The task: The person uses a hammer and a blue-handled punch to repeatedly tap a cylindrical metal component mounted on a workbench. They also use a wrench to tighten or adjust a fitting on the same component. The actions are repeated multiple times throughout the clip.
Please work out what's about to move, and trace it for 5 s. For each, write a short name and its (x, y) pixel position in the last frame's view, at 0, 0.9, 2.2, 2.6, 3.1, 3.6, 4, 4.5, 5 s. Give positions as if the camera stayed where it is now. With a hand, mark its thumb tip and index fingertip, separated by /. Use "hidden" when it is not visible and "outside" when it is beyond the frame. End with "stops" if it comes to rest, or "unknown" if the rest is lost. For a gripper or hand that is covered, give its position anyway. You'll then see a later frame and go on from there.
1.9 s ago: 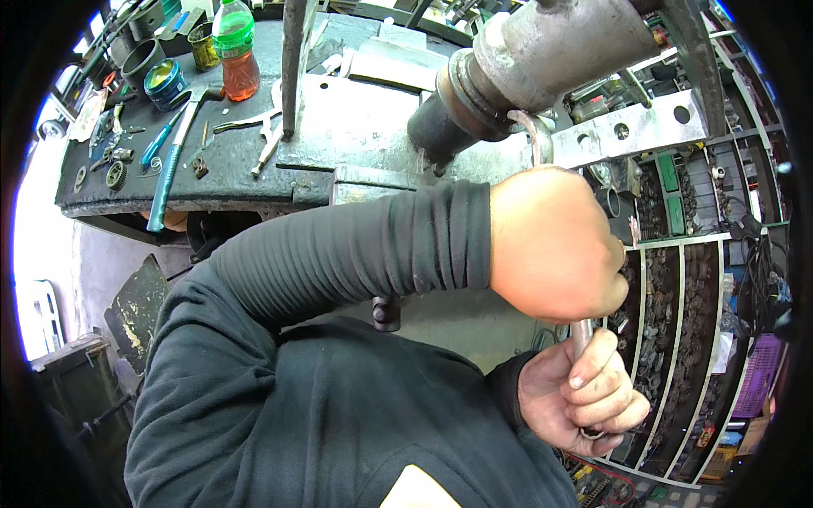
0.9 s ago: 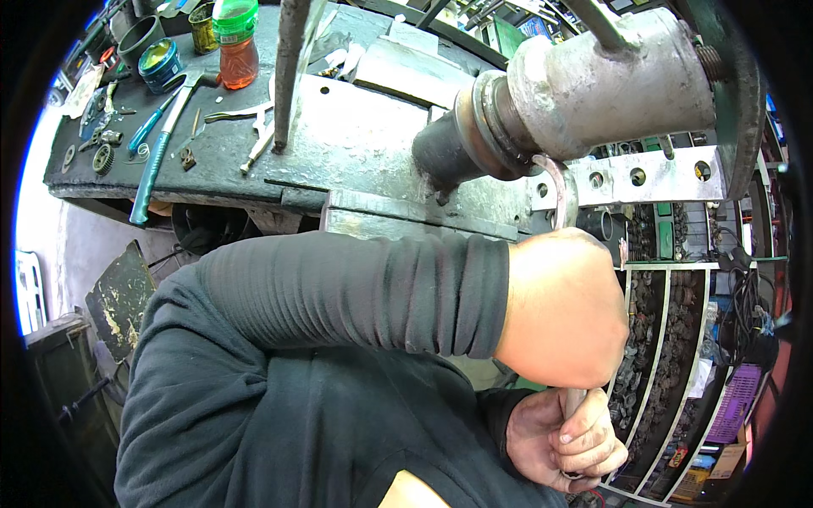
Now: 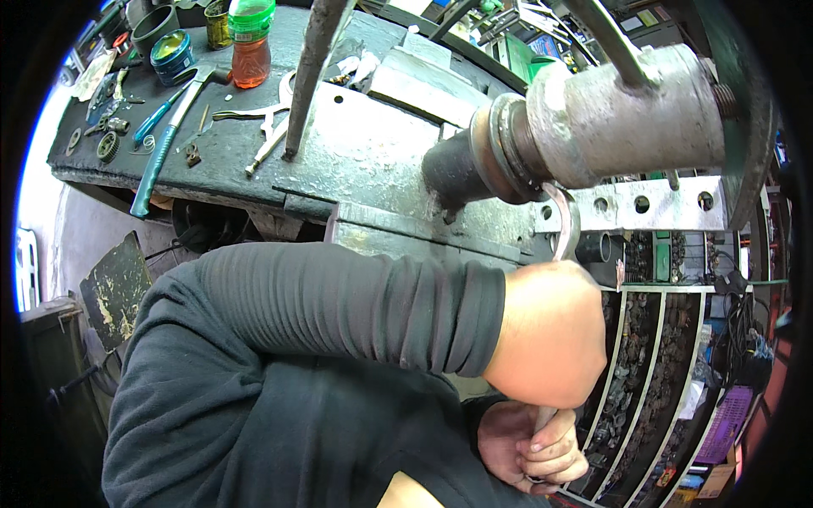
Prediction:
silver wrench with hooked end: (568, 241) (575, 250) (582, 259) (593, 256) (559, 248) (526, 300) (490, 412) (224, 296) (231, 143)
left hand: (536, 376)/(535, 367) (562, 396)/(548, 387) (566, 412)/(551, 393) (574, 418)/(562, 399) (543, 399)/(537, 379) (519, 400)/(524, 385) (460, 393)/(471, 381) (219, 300)/(220, 281) (223, 139)/(235, 136)
right hand: (550, 493)/(544, 474) outside/(559, 484) outside/(549, 492) outside/(552, 505) outside/(532, 490) (540, 501)/(542, 472) (507, 442)/(512, 427) (453, 411)/(444, 374) (353, 412)/(341, 363)

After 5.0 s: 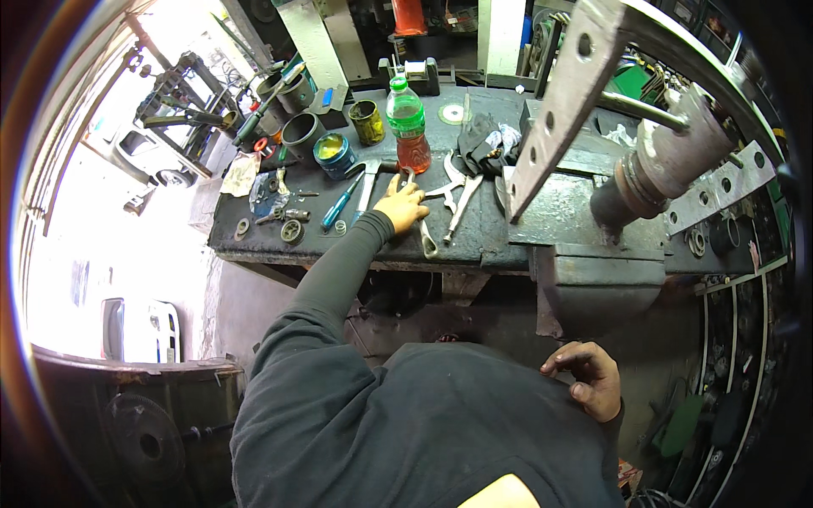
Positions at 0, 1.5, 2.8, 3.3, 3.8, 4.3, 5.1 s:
claw hammer with blue grip: (366, 194) (346, 231) (679, 432) (698, 401) (707, 384) (706, 351) (708, 339)
blue-handled punch (screwdriver): (344, 199) (344, 199) (281, 189) (654, 290) (700, 229) (696, 217) (693, 210)
left hand: (409, 217)/(419, 213) (369, 316)/(362, 298) (287, 180)/(273, 178) (701, 359)/(717, 345) (771, 304)/(769, 291) (775, 273)/(771, 258) (773, 259)/(770, 243)
right hand: (571, 390)/(560, 357) (372, 274)/(364, 224) (706, 459)/(693, 453) (708, 385)/(709, 367) (726, 376)/(731, 360) (743, 334)/(741, 314) (743, 334)/(738, 303)

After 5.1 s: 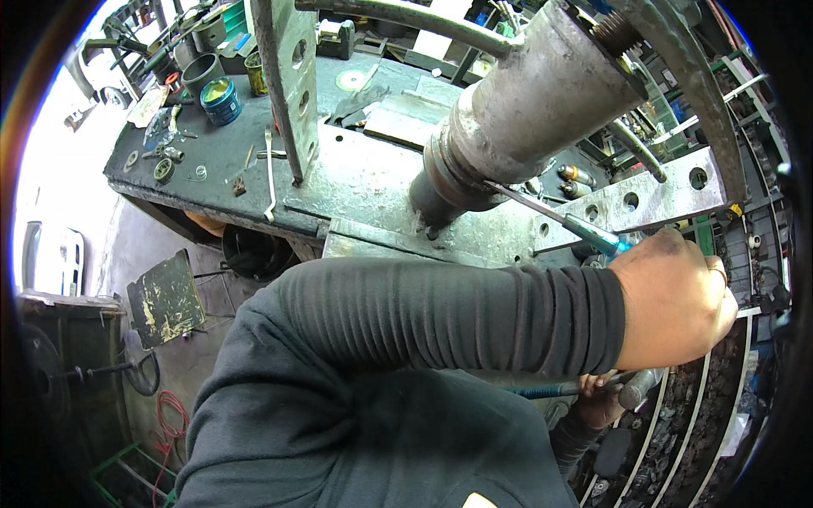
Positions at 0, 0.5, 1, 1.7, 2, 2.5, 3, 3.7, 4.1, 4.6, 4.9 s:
claw hammer with blue grip: (574, 387) (581, 379) (605, 383) (684, 358) (693, 366) (693, 370) (694, 357) (731, 339) (739, 339) (728, 339) (718, 344)
blue-handled punch (screwdriver): (578, 227) (580, 219) (575, 198) (576, 192) (581, 190) (596, 198) (590, 189) (588, 182) stops
left hand: (691, 322)/(691, 299) (693, 309)/(694, 286) (699, 287)/(696, 266) (701, 279)/(697, 262) (711, 283)/(707, 265) (717, 289)/(712, 271) (717, 277)/(711, 260) (720, 261)/(715, 240) (730, 255)/(723, 235) (735, 256)/(728, 238) (729, 261)/(721, 241)
right hand: (626, 393)/(627, 355) (626, 385)/(635, 343) (666, 379)/(685, 342) (747, 343)/(755, 314) (760, 367)/(769, 326) (758, 371)/(773, 328) (760, 355)/(769, 313) (786, 333)/(788, 304) unknown

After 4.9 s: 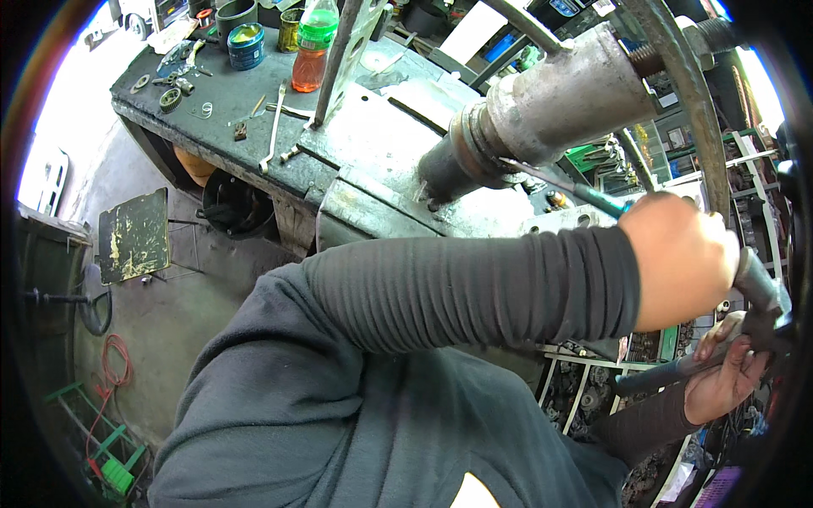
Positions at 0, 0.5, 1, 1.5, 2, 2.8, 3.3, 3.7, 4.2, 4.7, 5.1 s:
claw hammer with blue grip: (683, 368) (678, 374) (670, 381) (674, 386) (673, 394) (634, 400) (641, 398) (625, 395) (620, 398) (607, 407) (621, 424)
blue-handled punch (screwdriver): (587, 194) (579, 193) (580, 194) (577, 194) (576, 197) (572, 203) (567, 202) (563, 209) stops
left hand: (706, 280)/(701, 262) (701, 281)/(697, 263) (696, 288)/(691, 274) (689, 288)/(689, 272) (684, 288)/(686, 274) (670, 299)/(673, 286) (669, 299)/(672, 282) (668, 303)/(667, 289) (660, 305)/(661, 291) (664, 310)/(665, 293) (659, 317)/(661, 302)
right hand: (748, 352)/(756, 320) (738, 371)/(750, 338) (735, 380)/(737, 351) (735, 389)/(742, 354) (735, 399)/(736, 372) (708, 409)/(719, 377) (702, 406)/(704, 381) (690, 391)/(688, 378) (684, 410)/(688, 382) (676, 417)/(682, 394) (688, 452)/(675, 429)

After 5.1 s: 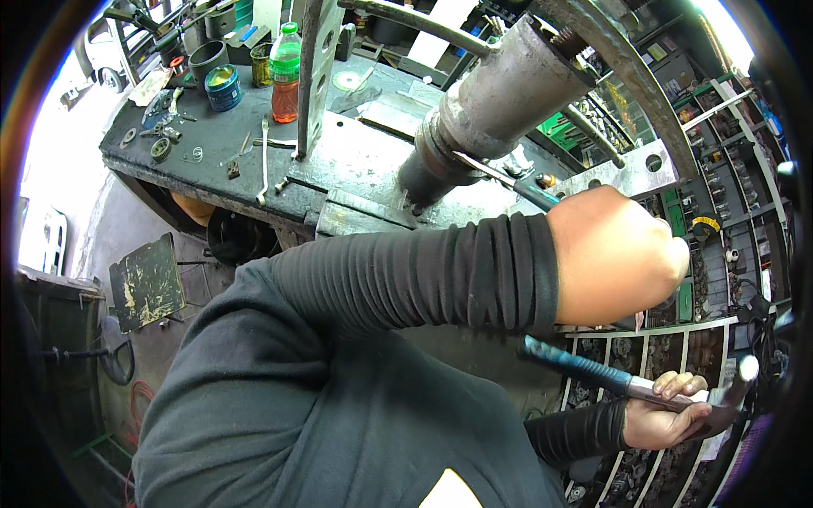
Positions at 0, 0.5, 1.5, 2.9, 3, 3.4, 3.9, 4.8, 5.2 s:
claw hammer with blue grip: (633, 386) (609, 379) (613, 396) (657, 420) (651, 426) (599, 419) (599, 417) (592, 424) (590, 423)
blue-handled punch (screwdriver): (530, 193) (527, 195) (524, 190) (513, 249) (519, 236) (513, 217) (514, 211) (514, 228) (522, 218)
left hand: (641, 276)/(640, 260) (631, 277)/(632, 262) (640, 274)/(638, 261) (580, 392)/(574, 368) (591, 382)/(585, 356) (601, 350)/(593, 326) (604, 329)/(599, 307) (588, 342)/(589, 330) (592, 328)/(589, 317)
right hand: (705, 404)/(688, 383) (677, 378)/(680, 358) (679, 397)/(688, 373) (686, 425)/(659, 406) (685, 432)/(660, 413) (677, 439)/(656, 420) (679, 440)/(659, 417) (671, 447)/(653, 426) (672, 442)/(652, 423)

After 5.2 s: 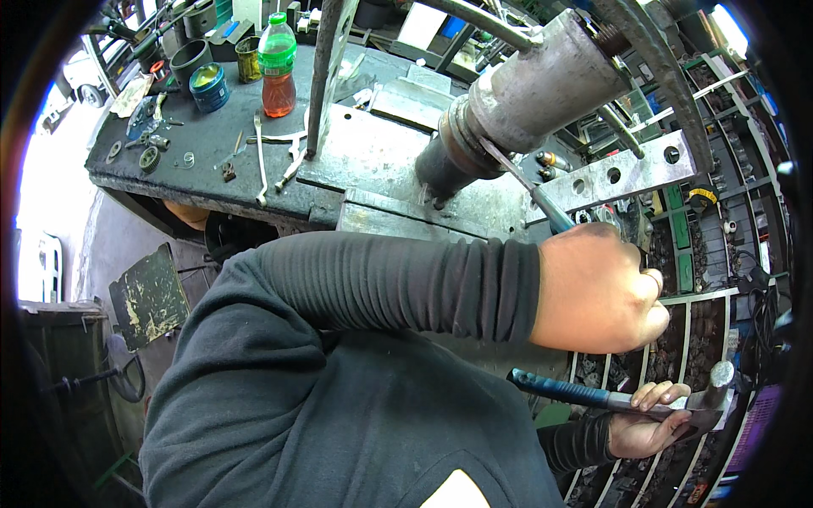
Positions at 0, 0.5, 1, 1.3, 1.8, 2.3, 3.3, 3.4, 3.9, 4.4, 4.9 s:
claw hammer with blue grip: (614, 401) (616, 394) (677, 388) (680, 382) (667, 379) (678, 399) (638, 391) (644, 397) (635, 393) (646, 420) (644, 433)
blue-handled punch (screwdriver): (550, 210) (550, 210) (564, 186) (564, 182) (563, 179) (557, 181) (553, 184) (549, 182) (545, 179) (544, 179) (538, 174)
left hand: (620, 316)/(619, 306) (628, 312)/(627, 302) (663, 270)/(657, 257) (660, 266)/(657, 255) (662, 271)/(662, 259) (658, 274)/(656, 262) (651, 284)/(647, 271) (650, 284)/(645, 270) (648, 284)/(644, 272) (641, 288)/(644, 279) (634, 296)/(637, 285)
right hand: (689, 417)/(671, 400) (690, 410)/(675, 389) (734, 417)/(735, 368) (739, 395)/(740, 352) (732, 394)/(739, 355) (733, 419)/(739, 377) (708, 412)/(722, 359) (711, 412)/(725, 359) (707, 420)/(725, 365) (702, 448)/(715, 399) (689, 448)/(723, 404)

